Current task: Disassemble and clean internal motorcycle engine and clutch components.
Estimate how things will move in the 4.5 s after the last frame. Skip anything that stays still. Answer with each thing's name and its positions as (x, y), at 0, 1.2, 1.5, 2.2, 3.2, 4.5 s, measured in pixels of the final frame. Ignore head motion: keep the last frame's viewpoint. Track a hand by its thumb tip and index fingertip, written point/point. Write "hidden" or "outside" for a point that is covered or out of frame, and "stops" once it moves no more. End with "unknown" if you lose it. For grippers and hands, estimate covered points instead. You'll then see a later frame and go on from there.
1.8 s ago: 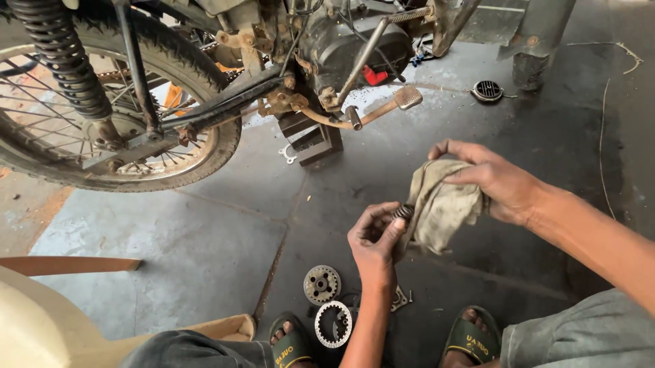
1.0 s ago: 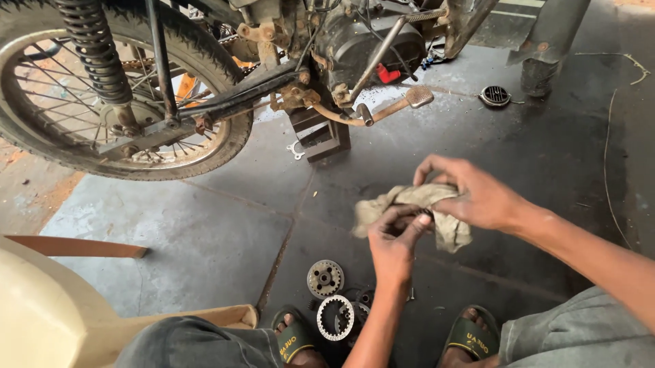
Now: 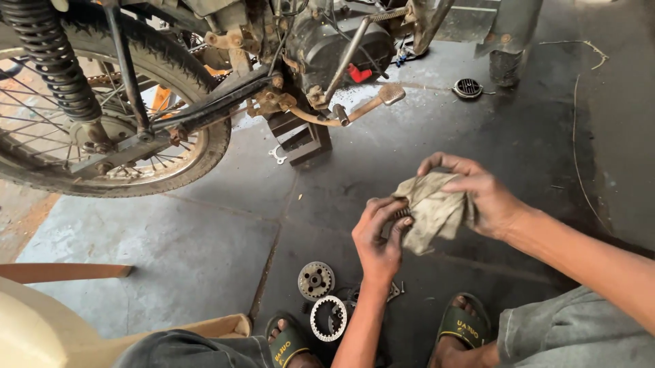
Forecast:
dirty beige rag: (434, 209) (400, 194) (405, 197) (430, 227) (432, 218) (391, 220)
small dark clutch spring: (401, 214) (397, 205) (402, 195) hidden (372, 242) hidden
left hand: (405, 217)/(400, 203) (385, 202)/(389, 200) (395, 205)/(400, 197) (410, 212)/(412, 201) (356, 208)/(373, 235) (327, 267)/(306, 254)
right hand: (444, 189)/(424, 174) (406, 215)/(394, 189) (408, 203)/(404, 184) (409, 200)/(423, 213) (420, 188)/(439, 205) (392, 195)/(400, 195)

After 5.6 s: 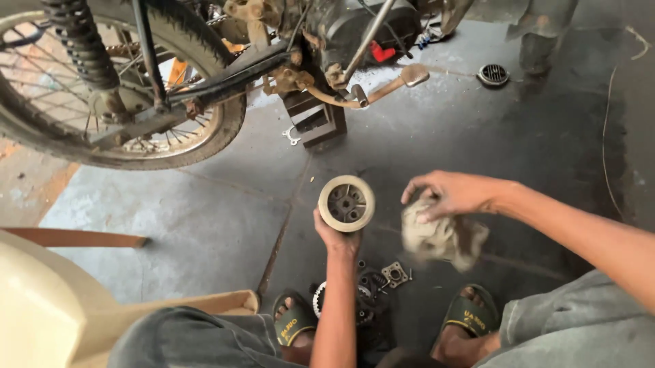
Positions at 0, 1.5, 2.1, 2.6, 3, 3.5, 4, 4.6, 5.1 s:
dirty beige rag: (440, 234) (425, 284) (431, 267) (423, 228) (453, 250) (396, 238) (389, 244) (401, 253) (391, 218)
round splined metal clutch hub: (346, 203) (373, 214) (381, 213) (383, 213) (394, 216) (387, 216) (386, 214) (380, 216) (369, 208)
left hand: (319, 206)/(334, 189) (356, 214)/(370, 181) (358, 220)/(378, 183) (344, 209)/(369, 171) (358, 199)/(380, 180) (354, 207)/(371, 188) (356, 196)/(379, 179) (360, 208)/(375, 187) (341, 204)/(356, 178)
right hand: (426, 209)/(407, 190) (401, 245)/(382, 232) (420, 226)/(400, 225) (422, 225)/(402, 214) (409, 205)/(394, 190) (397, 251)/(380, 232) (405, 251)/(386, 242) (399, 258)/(391, 229) (405, 247)/(381, 222)

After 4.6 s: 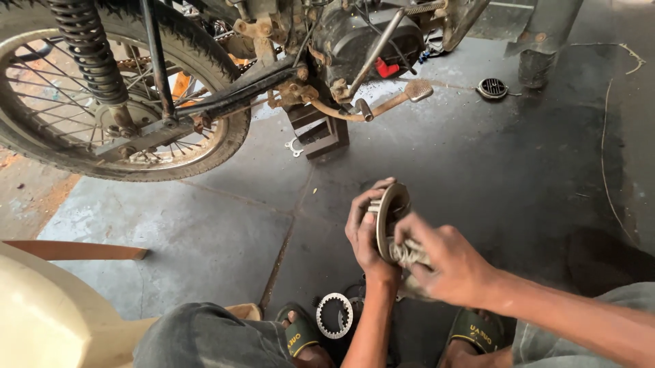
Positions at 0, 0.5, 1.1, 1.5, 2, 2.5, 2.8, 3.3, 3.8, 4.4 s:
dirty beige rag: (409, 258) (400, 223) (397, 228) (413, 237) (425, 220) (434, 262) (493, 203) (415, 204) (449, 259) (450, 263)
round splined metal clutch hub: (390, 221) (379, 212) (404, 220) (413, 230) (408, 225) (406, 225) (411, 223) stops
left hand: (370, 213)/(384, 192) (351, 208)/(366, 182) (369, 206)/(389, 185) (381, 210)/(403, 193) (384, 203)/(405, 188) (381, 211)/(405, 189) (372, 208)/(396, 186) (379, 204)/(400, 184) (381, 194)/(405, 177) (383, 195)/(402, 172)
right hand: (407, 263)/(400, 233) (414, 252)/(390, 226) (413, 233)/(393, 217) (426, 236)/(405, 226) (425, 230)/(409, 225) (425, 238)/(414, 216) (489, 165)/(494, 145) (419, 232)/(401, 215) (423, 218)/(413, 210) (425, 219)/(410, 206)

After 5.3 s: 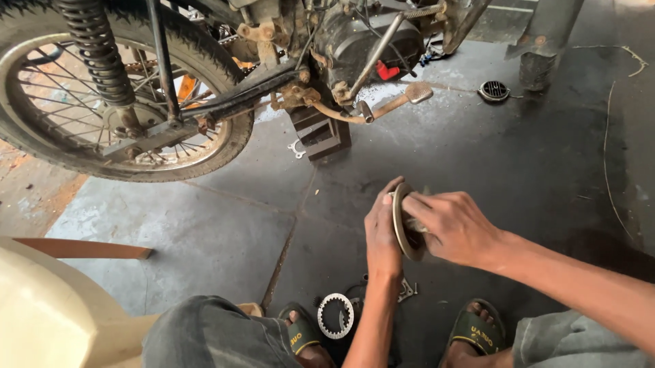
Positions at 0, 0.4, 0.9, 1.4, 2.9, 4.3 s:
dirty beige rag: (418, 220) (466, 200) (437, 257) (414, 259) (444, 221) (428, 199)
round splined metal clutch hub: (408, 221) (388, 217) (396, 219) (393, 220) (389, 223) (403, 218)
left hand: (385, 197)/(402, 181) (352, 201)/(382, 174) (361, 205)/(386, 173) (365, 203)/(388, 175) (350, 218)/(384, 176) (375, 211)/(391, 184)
right hand: (426, 227)/(410, 210) (474, 166)/(470, 148) (426, 236)/(413, 227) (425, 251)/(411, 238) (442, 217)/(438, 203) (411, 207)/(418, 183)

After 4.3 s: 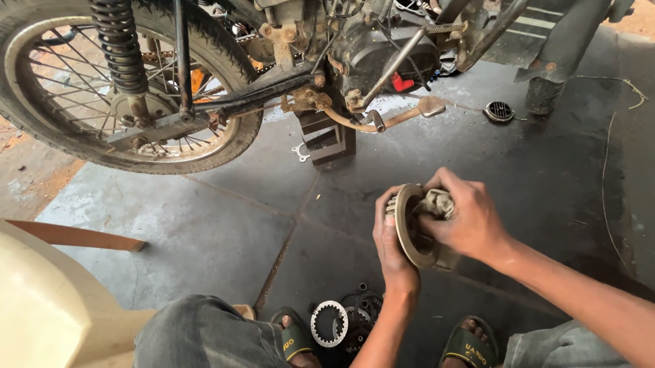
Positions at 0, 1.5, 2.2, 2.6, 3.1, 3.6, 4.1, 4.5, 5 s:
dirty beige rag: (438, 209) (435, 211) (429, 208) (431, 205) (429, 201) (422, 196) (461, 188) (445, 211) (441, 206)
round splined metal clutch hub: (413, 225) (424, 226) (422, 228) (423, 227) (419, 225) (414, 225) (408, 223) (420, 228) (427, 223)
left hand: (387, 216)/(403, 191) (386, 206)/(416, 199) (393, 205)/(418, 197) (397, 211)/(414, 193) (387, 205)/(411, 188) (387, 216)/(401, 193) (366, 213)/(391, 201) (387, 213)/(408, 192) (428, 219)/(422, 194)
right hand: (420, 215)/(430, 192) (425, 210)/(424, 197) (415, 215)/(414, 192) (406, 210)/(409, 191) (411, 207)/(416, 185) (405, 205)/(414, 177) (450, 194)/(452, 164) (428, 215)/(433, 197) (416, 211)/(410, 199)

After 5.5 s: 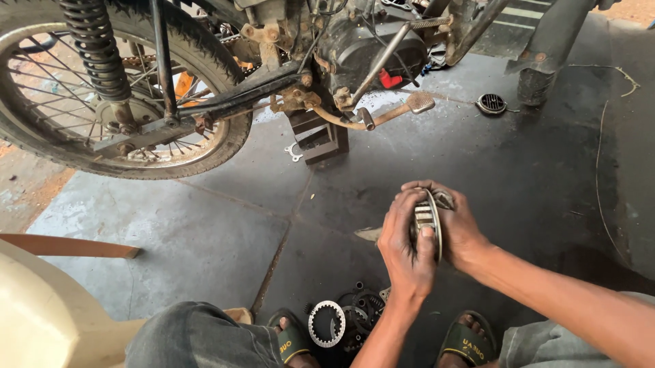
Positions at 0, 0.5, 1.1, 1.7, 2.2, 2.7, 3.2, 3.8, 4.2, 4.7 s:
dirty beige rag: (442, 200) (435, 201) (427, 212) (432, 200) (431, 201) (433, 194) (414, 227) (424, 210) (409, 224) (413, 230)
round splined metal clutch hub: (428, 223) (412, 220) (409, 223) (412, 223) (414, 225) (402, 223) (402, 223) (420, 230) (401, 226) (406, 229)
left hand: (429, 225)/(419, 195) (408, 221)/(408, 190) (374, 212)/(396, 188) (405, 222)/(408, 194) (406, 226)/(408, 195) (382, 211)/(395, 191) (369, 209)/(393, 200) (382, 211)/(409, 202) (372, 205)/(393, 192) (383, 210)/(402, 195)
right hand: (418, 207)/(408, 192) (428, 197)/(408, 190) (423, 211)/(417, 197) (415, 203)/(406, 198) (414, 205)/(400, 199) (419, 207)/(425, 171) (428, 230)/(403, 209) (427, 223)/(411, 205) (427, 228)/(402, 205) (428, 227)/(416, 213)

